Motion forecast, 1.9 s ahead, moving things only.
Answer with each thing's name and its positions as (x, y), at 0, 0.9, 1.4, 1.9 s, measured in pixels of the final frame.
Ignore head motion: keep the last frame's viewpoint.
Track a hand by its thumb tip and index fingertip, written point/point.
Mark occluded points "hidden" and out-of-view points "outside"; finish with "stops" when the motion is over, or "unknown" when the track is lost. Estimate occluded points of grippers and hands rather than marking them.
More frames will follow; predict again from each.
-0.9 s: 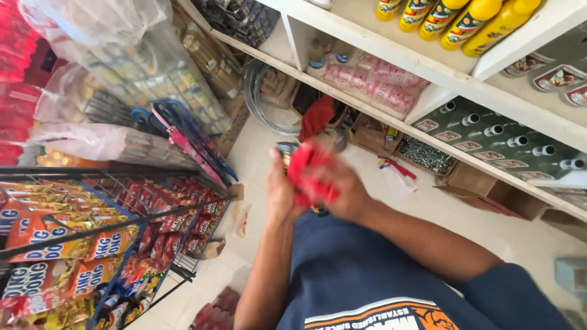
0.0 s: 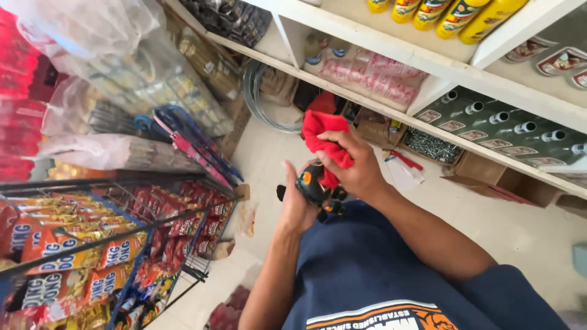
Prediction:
red cloth: (326, 138) (337, 158) (327, 187) (294, 192)
black and orange tape measure: (314, 183) (307, 183) (291, 176) hidden
left hand: (278, 161)/(321, 159) (290, 159)/(318, 159) (266, 157)/(296, 168) (277, 182)/(290, 173)
right hand: (318, 158)/(320, 138) (329, 177)/(324, 154) (326, 206)/(319, 188) (296, 209)/(289, 192)

